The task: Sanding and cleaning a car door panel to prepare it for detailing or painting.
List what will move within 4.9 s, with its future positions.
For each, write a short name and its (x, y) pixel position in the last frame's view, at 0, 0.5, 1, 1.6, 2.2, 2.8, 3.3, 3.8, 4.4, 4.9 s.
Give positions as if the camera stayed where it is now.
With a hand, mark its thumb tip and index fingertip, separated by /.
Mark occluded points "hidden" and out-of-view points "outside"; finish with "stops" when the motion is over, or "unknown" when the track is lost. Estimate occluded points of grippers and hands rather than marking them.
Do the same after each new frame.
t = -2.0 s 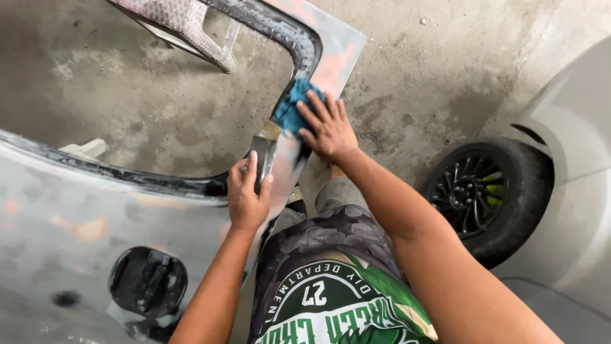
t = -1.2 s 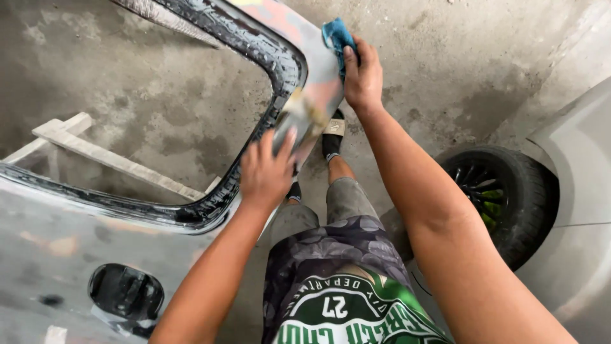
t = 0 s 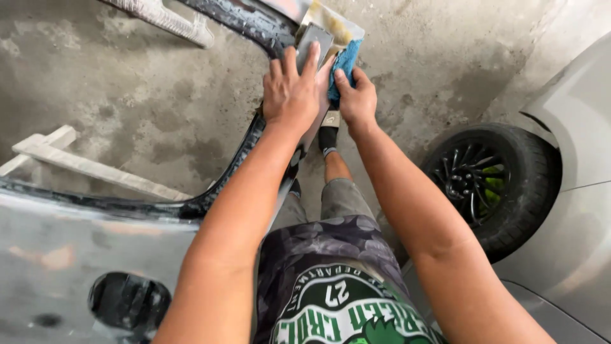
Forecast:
sanding block with sandpaper: (313, 47) (300, 63) (288, 125) (276, 147) (268, 159) (275, 146) (308, 57) (314, 70) (294, 127) (284, 150)
left hand: (317, 84)/(313, 48) (303, 101)/(301, 65) (290, 154)/(291, 123) (283, 170)/(284, 140) (276, 182)/(274, 154) (280, 174)/(279, 144) (305, 102)/(308, 64) (312, 106)/(311, 71) (296, 152)/(295, 124) (289, 168)/(289, 138)
right hand: (338, 71)/(339, 67) (336, 72)/(339, 75) (342, 72)/(341, 74) (338, 76)/(339, 79) (340, 74)/(340, 75) (340, 78)/(337, 82) (340, 74)/(338, 75) stops

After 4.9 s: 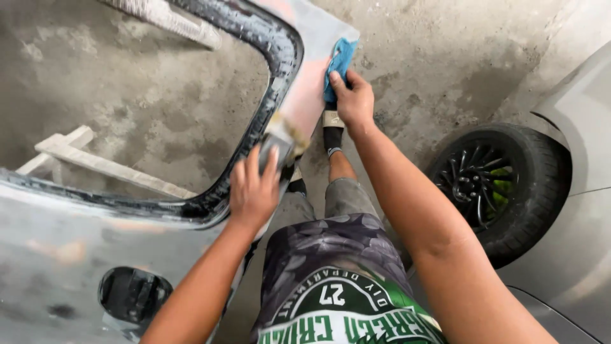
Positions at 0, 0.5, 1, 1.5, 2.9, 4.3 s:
sanding block with sandpaper: (274, 149) (297, 60) (304, 46) (283, 132) (280, 129) (284, 118)
left hand: (280, 167)/(278, 138) (297, 100)/(297, 65) (305, 83)/(303, 49) (288, 155)/(284, 127) (286, 152)/(282, 125) (288, 141)/(284, 114)

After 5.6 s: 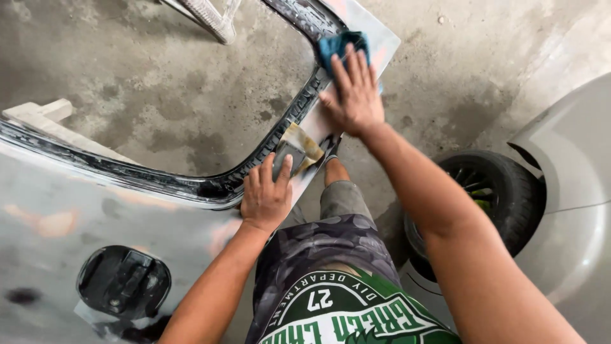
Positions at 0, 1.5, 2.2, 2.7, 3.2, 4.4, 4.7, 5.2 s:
sanding block with sandpaper: (288, 158) (239, 200) (265, 164) (282, 75) (327, 113) (304, 130) (332, 3) (354, 59)
blue cloth: (344, 52) (345, 148) (337, 152) (350, 120) (355, 108) (363, 130) (366, 132) (371, 121)
left hand: (288, 183)/(289, 156) (248, 225)/(239, 203) (266, 189)/(263, 166) (290, 103)/(279, 68) (318, 130)/(321, 99) (304, 151)/(307, 123) (331, 39)/outside (345, 85)/(356, 55)
right hand: (321, 92)/(341, 52) (355, 148)/(350, 140) (345, 152)/(339, 146) (353, 128)/(352, 118) (361, 116)/(356, 111) (374, 126)/(369, 121) (378, 130)/(374, 124) (383, 120)/(378, 115)

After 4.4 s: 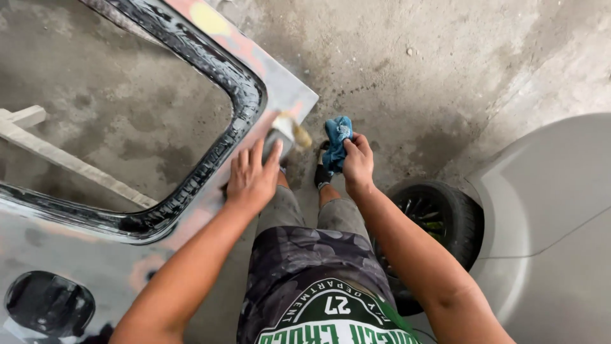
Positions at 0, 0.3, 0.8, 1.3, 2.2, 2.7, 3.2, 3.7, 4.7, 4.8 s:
sanding block with sandpaper: (278, 142) (307, 19) (328, 74) (307, 121) (310, 34) (318, 87) (311, 132) (323, 125) (313, 65) (313, 49)
blue cloth: (337, 141) (339, 144) (344, 134) (344, 133) (333, 132) (331, 142) (333, 142) (341, 144) (348, 116) (345, 118)
left hand: (278, 163)/(281, 136) (306, 53)/(309, 14) (319, 99)/(330, 71) (301, 143)/(311, 117) (307, 69)/(311, 33) (314, 115)/(320, 85) (306, 152)/(316, 127) (311, 148)/(324, 124) (307, 98)/(313, 66) (310, 82)/(315, 48)
right hand: (347, 138)/(343, 133) (351, 142)/(347, 136) (355, 133)/(351, 128) (354, 134)/(350, 128) (341, 130)/(339, 123) (341, 138)/(337, 132) (342, 140)/(339, 134) (352, 140)/(348, 135) (350, 125)/(349, 119) (347, 123)/(347, 116)

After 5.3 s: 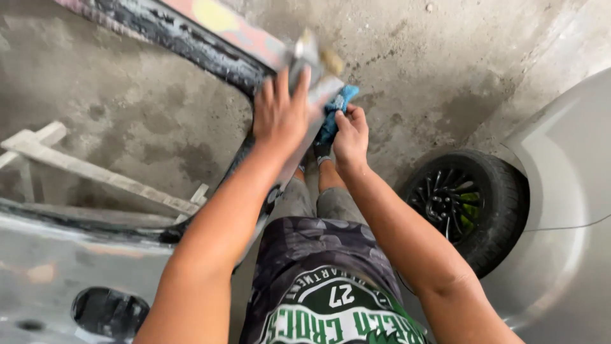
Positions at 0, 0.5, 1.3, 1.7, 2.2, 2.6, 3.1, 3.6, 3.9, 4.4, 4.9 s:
sanding block with sandpaper: (305, 70) (308, 125) (293, 67) (313, 107) (300, 30) (305, 57) (314, 115) (312, 134) (346, 38) (313, 112) (314, 139)
blue cloth: (336, 111) (334, 118) (338, 118) (345, 112) (345, 114) (345, 113) (349, 112) (358, 117) (357, 112) (360, 114) (363, 116)
left hand: (304, 102)/(305, 67) (302, 149)/(309, 120) (292, 102)/(295, 65) (309, 128)/(309, 98) (298, 70)/(298, 33) (304, 88)/(307, 54) (307, 138)/(317, 108) (301, 152)/(313, 124) (333, 78)/(343, 44) (305, 138)/(313, 110) (305, 160)/(314, 133)
right hand: (340, 109)/(339, 104) (338, 120)/(335, 115) (348, 116)/(345, 111) (353, 115)/(350, 109) (355, 115)/(353, 110) (355, 112)/(353, 107) (360, 115)/(357, 111) (367, 117)/(364, 112) (368, 114)/(366, 110) stops

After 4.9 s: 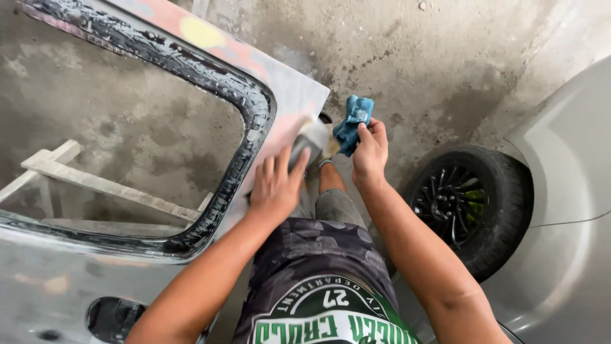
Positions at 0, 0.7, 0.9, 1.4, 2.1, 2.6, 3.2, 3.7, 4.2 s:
sanding block with sandpaper: (305, 149) (294, 156) (291, 68) (300, 138) (289, 88) (308, 138) (294, 118) (278, 33) (297, 48)
blue cloth: (353, 122) (349, 125) (347, 120) (343, 121) (338, 115) (340, 119) (342, 117) (346, 122) (349, 124)
left hand: (298, 170)/(305, 143) (291, 172)/(296, 147) (291, 101)/(288, 68) (294, 161)/(301, 133) (291, 117)/(290, 86) (298, 153)/(304, 124) (294, 147)/(295, 117) (285, 71)/(280, 35) (300, 85)/(302, 49)
right hand: (362, 124)/(359, 119) (359, 121)/(357, 116) (358, 118)/(355, 113) (354, 122)/(352, 117) (344, 118)/(343, 110) (348, 119)/(345, 115) (352, 121)/(350, 117) (355, 122)/(353, 117) (358, 124)/(358, 118)

